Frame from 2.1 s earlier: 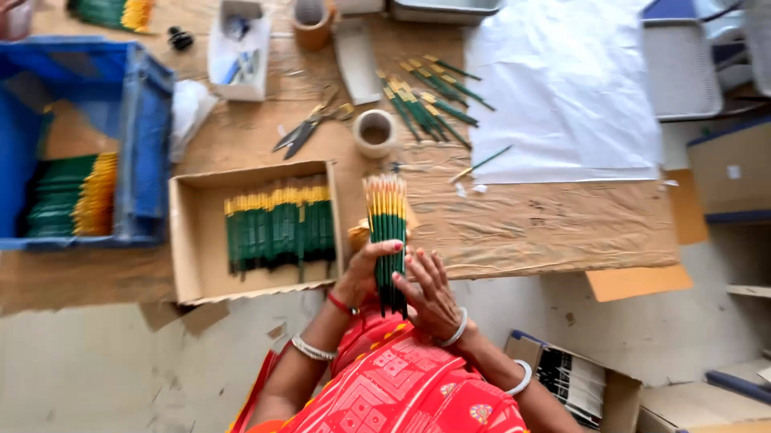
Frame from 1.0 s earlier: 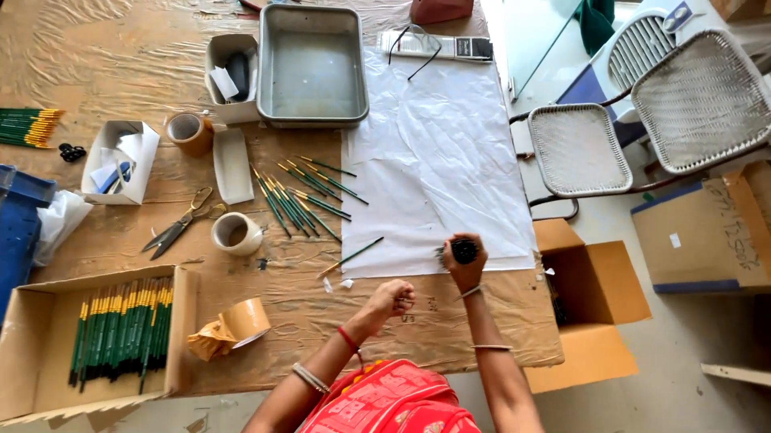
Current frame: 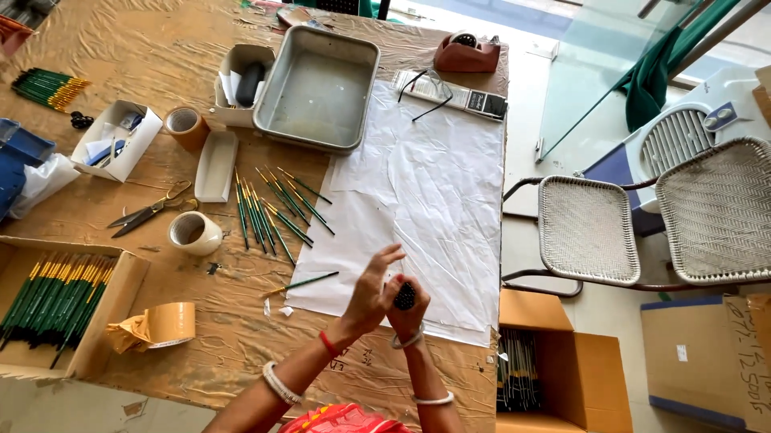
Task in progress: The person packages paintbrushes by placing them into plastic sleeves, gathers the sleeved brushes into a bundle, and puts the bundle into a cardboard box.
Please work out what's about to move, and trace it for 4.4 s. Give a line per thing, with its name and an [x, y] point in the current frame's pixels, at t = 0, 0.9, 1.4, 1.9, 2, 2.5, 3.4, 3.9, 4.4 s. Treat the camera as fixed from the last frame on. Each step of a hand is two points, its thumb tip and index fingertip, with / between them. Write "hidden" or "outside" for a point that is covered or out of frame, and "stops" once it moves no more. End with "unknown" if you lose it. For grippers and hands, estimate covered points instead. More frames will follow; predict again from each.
bundle of green paintbrushes: [404, 296] [417, 280] [419, 280] [405, 237] [405, 234] [422, 225] [432, 247] stops
bundle of green paintbrushes: [34, 301] [34, 301] [34, 301] [34, 301] [34, 301] [34, 301] [34, 301] [73, 305] [61, 307]
left hand: [400, 277]/[401, 258] [382, 281]/[384, 261] [425, 279]/[431, 263] [408, 246]/[420, 211] [407, 247]/[421, 210] [415, 265]/[424, 204] [83, 318]/[55, 313] [147, 314]/[108, 292] [114, 315]/[99, 304]
right hand: [397, 286]/[393, 288] [434, 265]/[436, 266] [444, 265]/[442, 265] [431, 229]/[422, 225] [430, 236]/[423, 232] [444, 298]/[440, 292] [348, 327]/[346, 323] [282, 336]/[282, 330] [293, 356]/[293, 349]

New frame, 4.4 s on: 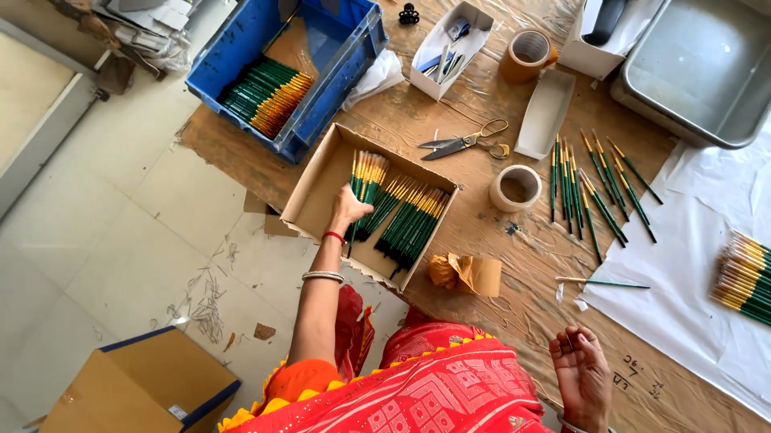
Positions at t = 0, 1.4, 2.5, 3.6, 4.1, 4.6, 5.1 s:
bundle of green paintbrushes: [363, 195] outside outside outside [748, 313] [765, 331] [765, 331]
left hand: [368, 205]/[355, 188] [711, 349]/[716, 368] [638, 311]/[635, 314] [757, 353]/outside [727, 333]/[765, 306] [731, 301]/[742, 291] [661, 332]/[664, 335]
right hand: [585, 337]/[582, 329] [740, 410]/[766, 405] outside [770, 327]/[763, 327] [757, 321]/[743, 311] [762, 395]/[765, 388] [748, 318]/[746, 317]

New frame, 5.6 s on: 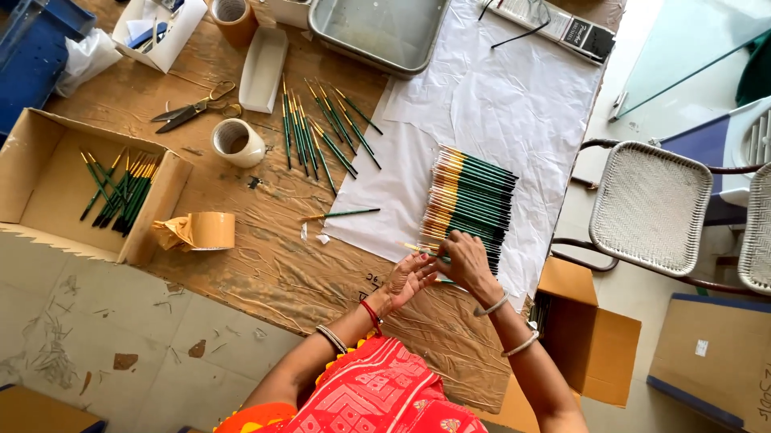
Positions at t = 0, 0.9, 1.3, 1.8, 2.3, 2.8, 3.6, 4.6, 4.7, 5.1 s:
small bunch of green paintbrushes: [431, 250] [410, 283] [413, 273] [405, 268] [399, 272] [403, 261] [390, 263] [384, 257] stops
left hand: [422, 258]/[428, 253] [402, 254]/[410, 259] [412, 241]/[415, 246] [394, 242]/[402, 247] [389, 244]/[398, 249] [404, 233]/[409, 234] [386, 237]/[390, 243] [381, 234]/[385, 239] [387, 233]/[387, 239] [391, 243]/[399, 238]
right hand: [440, 254]/[445, 248] [457, 216]/[459, 217] [421, 243]/[424, 240] [465, 208]/[463, 207] [459, 204]/[460, 201] [422, 231]/[430, 227] [468, 170]/[466, 171] [466, 172]/[469, 173] [462, 176]/[466, 175] [395, 260]/[393, 255]

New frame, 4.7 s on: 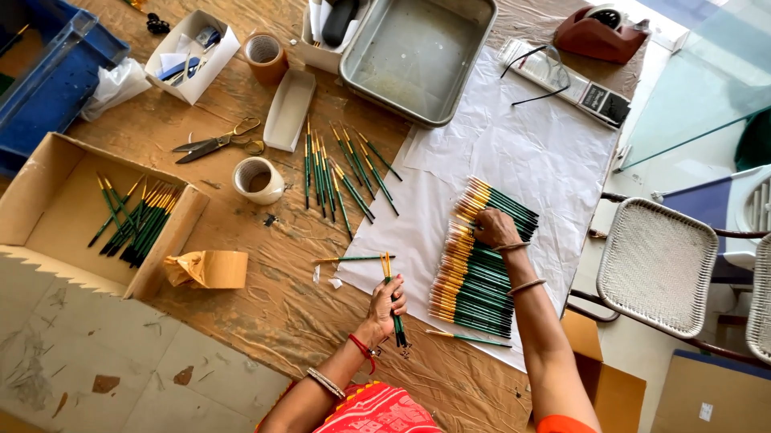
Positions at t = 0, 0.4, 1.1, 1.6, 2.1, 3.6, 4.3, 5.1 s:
small bunch of green paintbrushes: [394, 301] [392, 302] [387, 294] [347, 290] [362, 274] [257, 264] [259, 260] [206, 116]
bundle of green paintbrushes: [142, 221] [142, 221] [142, 221] [142, 221] [142, 221] [134, 230] [52, 227] [61, 270]
left hand: [399, 275]/[398, 281] [404, 287]/[412, 283] [388, 325]/[393, 331] [302, 342]/[301, 327] [168, 231]/[146, 233] [169, 234]/[171, 225] [144, 227]/[137, 223] [145, 278]/[148, 264]
right hand: [477, 225]/[481, 225] [406, 304]/[405, 299] [409, 307]/[380, 309] [319, 301]/[312, 302] [327, 282]/[326, 274] [217, 281]/[219, 273] [226, 281]/[223, 272] [172, 124]/[171, 119]

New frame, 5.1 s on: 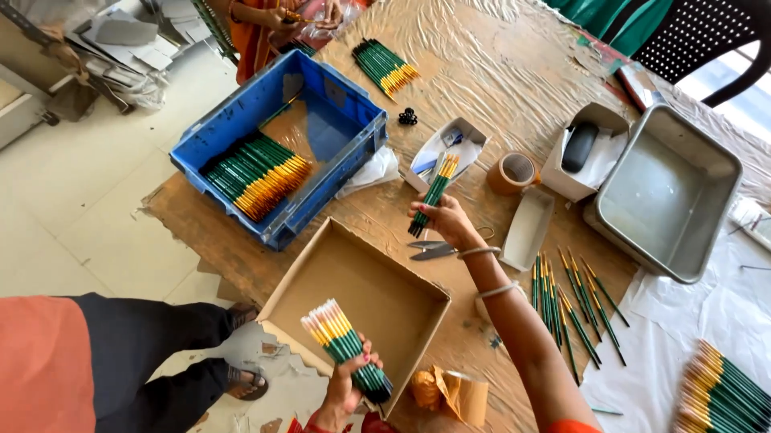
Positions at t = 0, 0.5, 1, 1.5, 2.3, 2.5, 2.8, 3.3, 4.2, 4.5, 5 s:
small bunch of green paintbrushes: [434, 195] [435, 121] [435, 121] [435, 121] [435, 121] [435, 121] [435, 121] [435, 121] [435, 121] hidden hidden
bundle of green paintbrushes: [347, 352] [328, 356] [485, 396] outside outside outside outside outside outside outside outside
left hand: [365, 358]/[360, 337] [351, 367]/[344, 346] [465, 393]/[472, 364] outside [570, 376]/[562, 384] outside/[588, 400] outside/[590, 407] outside/[592, 404] outside outside outside
right hand: [423, 203]/[420, 196] [428, 138]/[435, 128] outside/[473, 420] outside outside outside outside outside outside outside outside

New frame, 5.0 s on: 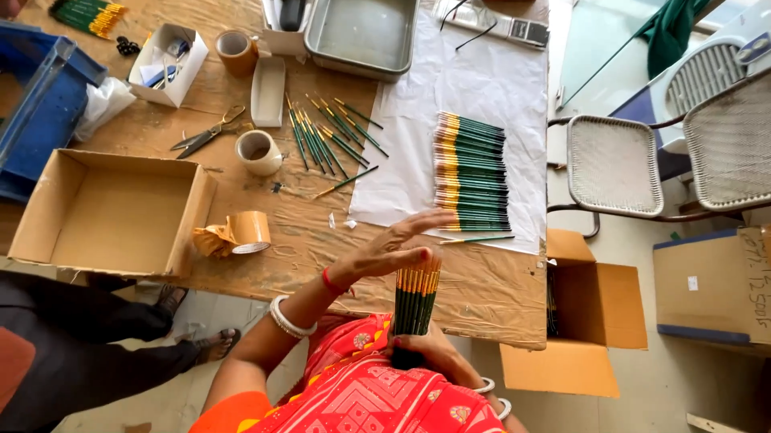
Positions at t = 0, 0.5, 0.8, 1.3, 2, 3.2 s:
left hand: [432, 259]/[451, 224] [432, 250]/[440, 236] [418, 295]/[424, 281] [396, 291]/[408, 279] [410, 324]/[428, 300] [400, 280]/[388, 225]
right hand: [398, 339]/[395, 329] [392, 341]/[392, 325] [396, 333]/[397, 321] [402, 335]/[404, 316] [399, 340]/[387, 323] [498, 184]/[491, 154]

